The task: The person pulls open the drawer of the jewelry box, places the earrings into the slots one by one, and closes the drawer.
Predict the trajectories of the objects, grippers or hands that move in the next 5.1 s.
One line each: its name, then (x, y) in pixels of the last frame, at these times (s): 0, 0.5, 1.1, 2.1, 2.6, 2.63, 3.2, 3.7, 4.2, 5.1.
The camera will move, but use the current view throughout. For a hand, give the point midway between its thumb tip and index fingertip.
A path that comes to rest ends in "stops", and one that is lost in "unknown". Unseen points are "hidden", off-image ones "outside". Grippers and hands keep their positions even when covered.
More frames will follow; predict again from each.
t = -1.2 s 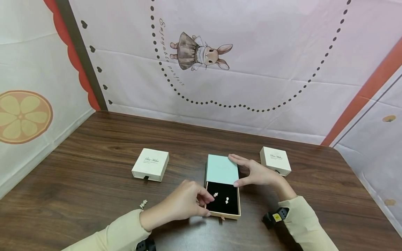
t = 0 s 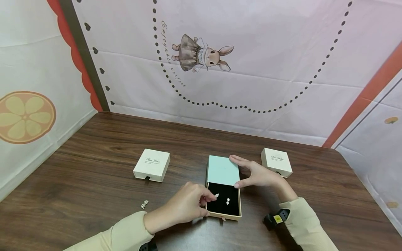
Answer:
mint green jewelry box with drawer: (224, 185) (223, 184) (224, 181) (224, 179) (224, 178) (224, 178) (223, 176) (224, 174) (224, 174) (220, 173)
left hand: (210, 208) (209, 203) (211, 194) (211, 187) (210, 186) (210, 186) (211, 184) (211, 181) (211, 180) (206, 181)

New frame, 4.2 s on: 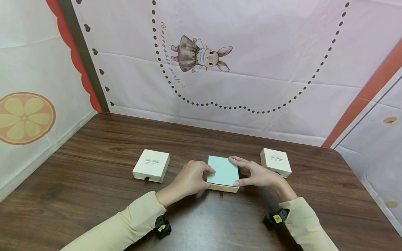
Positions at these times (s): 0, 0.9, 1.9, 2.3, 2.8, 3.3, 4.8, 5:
left hand: (210, 180) (206, 181) (170, 175) (157, 172) (143, 172) (140, 177) (141, 185) (141, 185)

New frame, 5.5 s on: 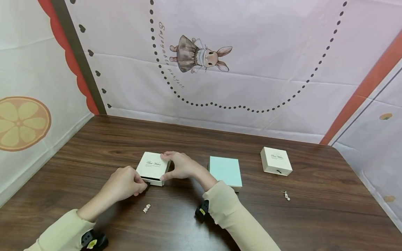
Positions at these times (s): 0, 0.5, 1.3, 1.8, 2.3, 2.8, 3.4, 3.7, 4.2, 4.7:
cream jewelry box with drawer: (153, 168) (151, 171) (150, 172) (150, 176) (150, 177) stops
left hand: (140, 190) (138, 195) (135, 200) (134, 204) (134, 209) (132, 211) (136, 209) (141, 213) (144, 214) (145, 214)

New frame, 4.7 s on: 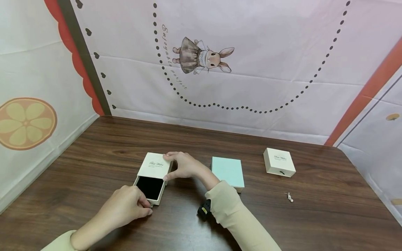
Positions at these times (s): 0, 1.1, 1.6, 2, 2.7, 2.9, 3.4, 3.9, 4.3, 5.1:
white flower earring: hidden (143, 197) (141, 185) (142, 180) (142, 182) (143, 182) (143, 178) (145, 181) stops
left hand: (148, 213) (140, 200) (141, 187) (141, 181) (141, 183) (142, 183) (141, 178) (143, 183) stops

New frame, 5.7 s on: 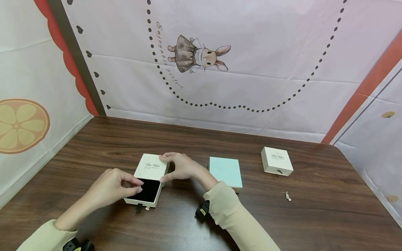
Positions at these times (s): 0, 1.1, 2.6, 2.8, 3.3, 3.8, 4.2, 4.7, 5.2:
white flower earring: (148, 208) (148, 208) (148, 208) (148, 208) (148, 208) (148, 207) (148, 208) (146, 199) (148, 197)
left hand: (138, 189) (139, 190) (137, 192) (139, 198) (144, 209) (145, 210) (144, 210) (141, 204) (144, 199)

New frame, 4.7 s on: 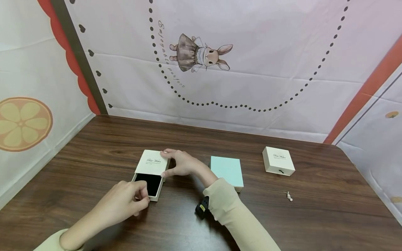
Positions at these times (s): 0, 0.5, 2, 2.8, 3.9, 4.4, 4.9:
white flower earring: (148, 197) (150, 195) (150, 182) (151, 177) (149, 179) (151, 181) (151, 182)
left hand: (143, 202) (145, 198) (148, 184) (148, 179) (148, 179) (149, 182) (149, 184)

